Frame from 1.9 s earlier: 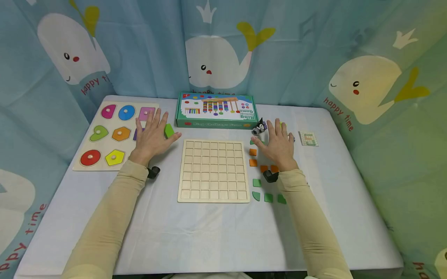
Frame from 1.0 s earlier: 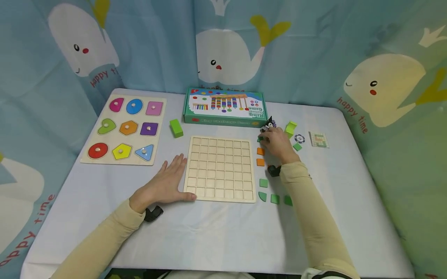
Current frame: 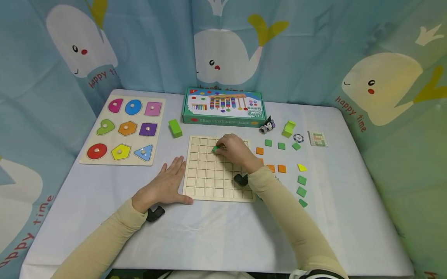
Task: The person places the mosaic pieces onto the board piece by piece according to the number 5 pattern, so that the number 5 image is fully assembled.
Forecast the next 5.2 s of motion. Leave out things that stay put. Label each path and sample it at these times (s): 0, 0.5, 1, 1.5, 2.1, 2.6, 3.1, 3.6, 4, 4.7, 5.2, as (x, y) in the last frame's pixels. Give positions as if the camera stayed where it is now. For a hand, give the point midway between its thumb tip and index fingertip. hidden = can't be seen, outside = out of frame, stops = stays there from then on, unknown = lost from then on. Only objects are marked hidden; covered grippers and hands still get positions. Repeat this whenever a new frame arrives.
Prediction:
orange square tile: (260, 150) (260, 150) (260, 150) (260, 149) (229, 150) (211, 157) stops
orange square tile: (261, 160) (261, 160) (261, 160) (261, 160) (261, 160) (261, 160) (261, 160) (261, 160) (259, 159) (215, 163) (211, 165)
right hand: (225, 149) (220, 149) (258, 142) (269, 151) (239, 150) (220, 157) (243, 150) (271, 158) (268, 159) (225, 163) (220, 165)

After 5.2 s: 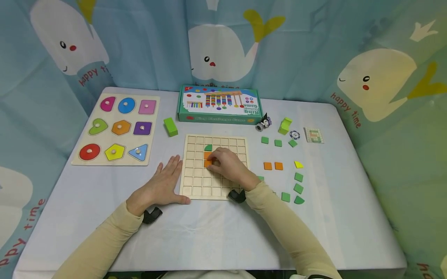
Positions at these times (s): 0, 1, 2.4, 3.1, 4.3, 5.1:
green square tile: (265, 139) (265, 139) (241, 144) (217, 148) stops
green square tile: (278, 143) (278, 143) (278, 143) (278, 143) hidden (269, 140)
right hand: (216, 164) (277, 134) (249, 145) (225, 149) (280, 139) (278, 141)

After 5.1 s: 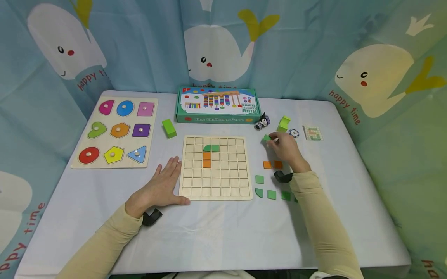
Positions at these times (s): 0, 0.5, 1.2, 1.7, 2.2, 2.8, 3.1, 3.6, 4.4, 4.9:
green square tile: (267, 139) (233, 144) (223, 148) stops
green square tile: (292, 141) (292, 141) (292, 141) (292, 141) (292, 141) (283, 138) (263, 137) (235, 145) (232, 148) (232, 148)
right hand: (277, 139) (243, 145) (232, 149) (253, 143) (297, 141) (293, 141) (273, 138) (245, 146) (250, 144) (273, 154)

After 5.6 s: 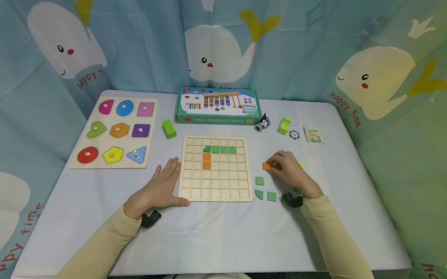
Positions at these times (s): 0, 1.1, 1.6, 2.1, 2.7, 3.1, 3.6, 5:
orange square tile: (266, 166) (228, 160) (217, 165) stops
orange square tile: (277, 165) (277, 165) (277, 165) (277, 165) (277, 165) (278, 165) (258, 158) (225, 165)
right hand: (276, 167) (237, 161) (225, 165) (234, 160) (287, 160) (286, 166) (266, 159) (233, 165)

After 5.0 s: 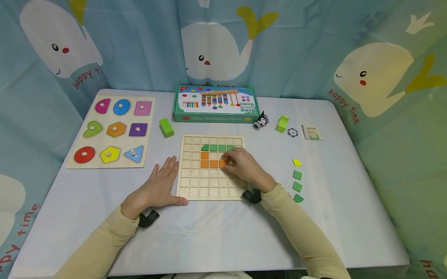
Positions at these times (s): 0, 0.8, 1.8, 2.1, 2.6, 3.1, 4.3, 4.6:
yellow quarter-circle tile: (297, 163) hidden (287, 155) (271, 152) (235, 161) (230, 163) stops
right hand: (231, 164) (293, 151) (296, 157) (278, 153) (242, 164) (237, 165) (307, 176) (305, 174)

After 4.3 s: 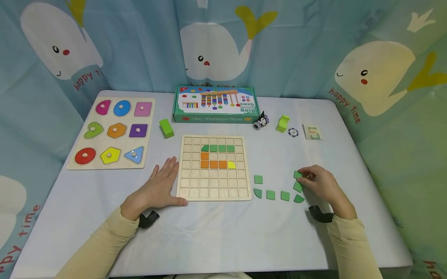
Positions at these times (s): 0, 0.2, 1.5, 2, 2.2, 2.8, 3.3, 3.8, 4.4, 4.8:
green square tile: (298, 174) (296, 172) (232, 173) stops
green square tile: (298, 187) (298, 187) (298, 187) (298, 187) (298, 187) (298, 186) (283, 176) (239, 180) (232, 182) (233, 182)
right hand: (307, 176) (306, 174) (241, 174) (268, 166) (299, 170) (307, 188) (292, 178) (247, 183) (241, 183) (265, 177)

